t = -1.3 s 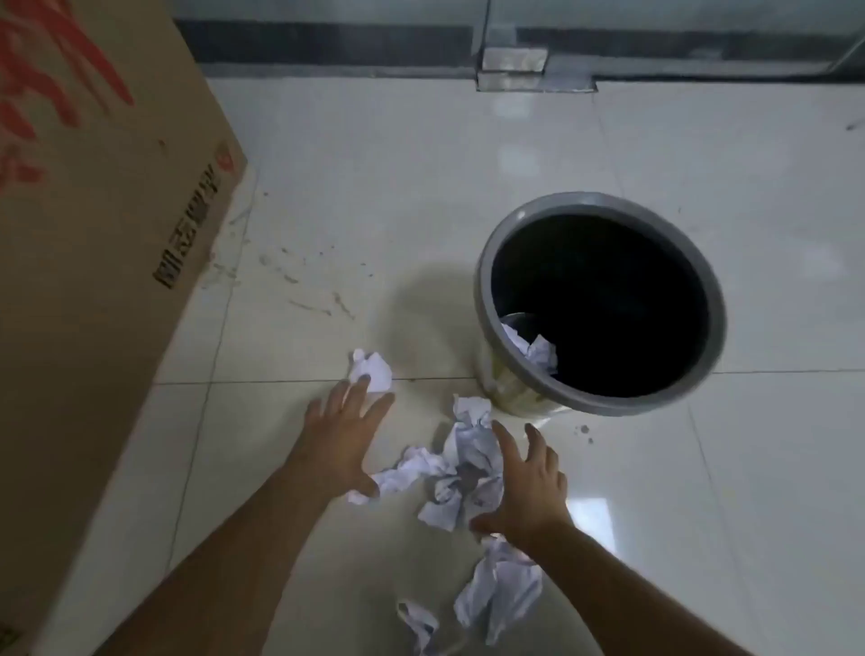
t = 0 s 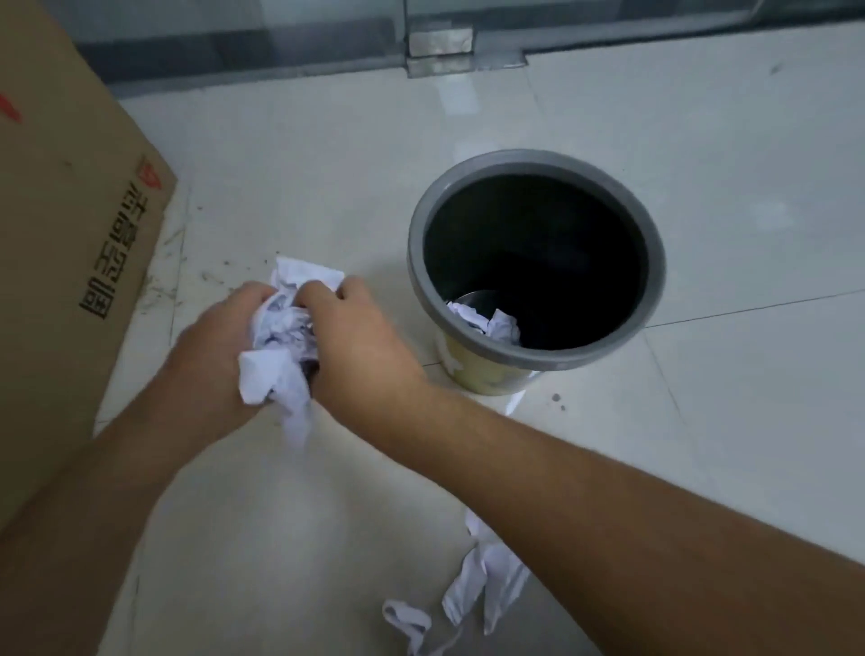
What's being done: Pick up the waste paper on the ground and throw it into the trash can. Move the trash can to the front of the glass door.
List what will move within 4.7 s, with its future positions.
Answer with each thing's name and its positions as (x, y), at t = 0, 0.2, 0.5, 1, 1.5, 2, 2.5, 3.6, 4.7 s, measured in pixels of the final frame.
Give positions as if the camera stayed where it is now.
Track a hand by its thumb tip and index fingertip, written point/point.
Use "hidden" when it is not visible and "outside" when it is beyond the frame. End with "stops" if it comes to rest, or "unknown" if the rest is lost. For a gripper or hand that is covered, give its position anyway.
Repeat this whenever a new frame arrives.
large bunch of crumpled white paper: (285, 341) (391, 198) (555, 223) (508, 315) (508, 315) (508, 315) (508, 315) hidden hidden
small bunch of white paper scraps: (482, 576) (482, 576) (482, 576) (482, 576) (482, 576) (474, 587) (359, 345) hidden hidden
left hand: (296, 363)/(286, 319) (397, 231)/(383, 201) (517, 262)/(514, 208) (455, 306)/(432, 227) outside/(403, 562) (481, 621)/(474, 566) (389, 363)/(372, 348) (477, 217)/(443, 181) unknown
right hand: (310, 345)/(306, 305) (406, 217)/(408, 160) (573, 254)/(587, 203) (498, 295)/(520, 210) (512, 606)/(484, 478) (477, 598)/(478, 561) (367, 355)/(371, 324) (614, 253)/(657, 185) unknown

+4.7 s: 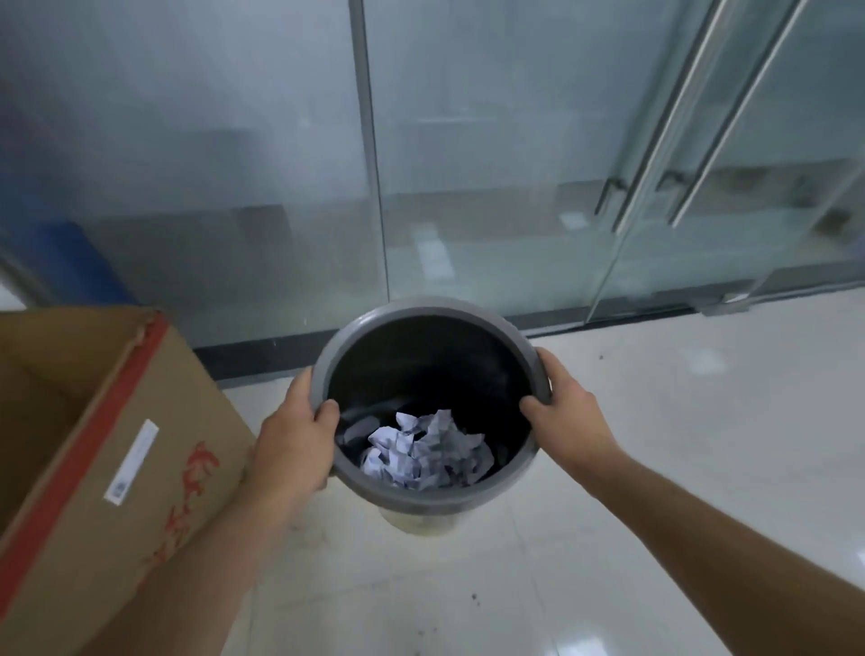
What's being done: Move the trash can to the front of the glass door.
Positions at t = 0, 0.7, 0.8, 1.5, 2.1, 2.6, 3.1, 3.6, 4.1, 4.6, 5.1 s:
yellow trash can with gray rim: (430, 413) (432, 36) (493, 25) outside outside outside outside outside outside outside (823, 139)
left hand: (331, 399)/(337, 371) outside outside outside outside outside outside outside outside outside (769, 112)/(762, 104)
right hand: (531, 406)/(521, 353) outside outside unknown

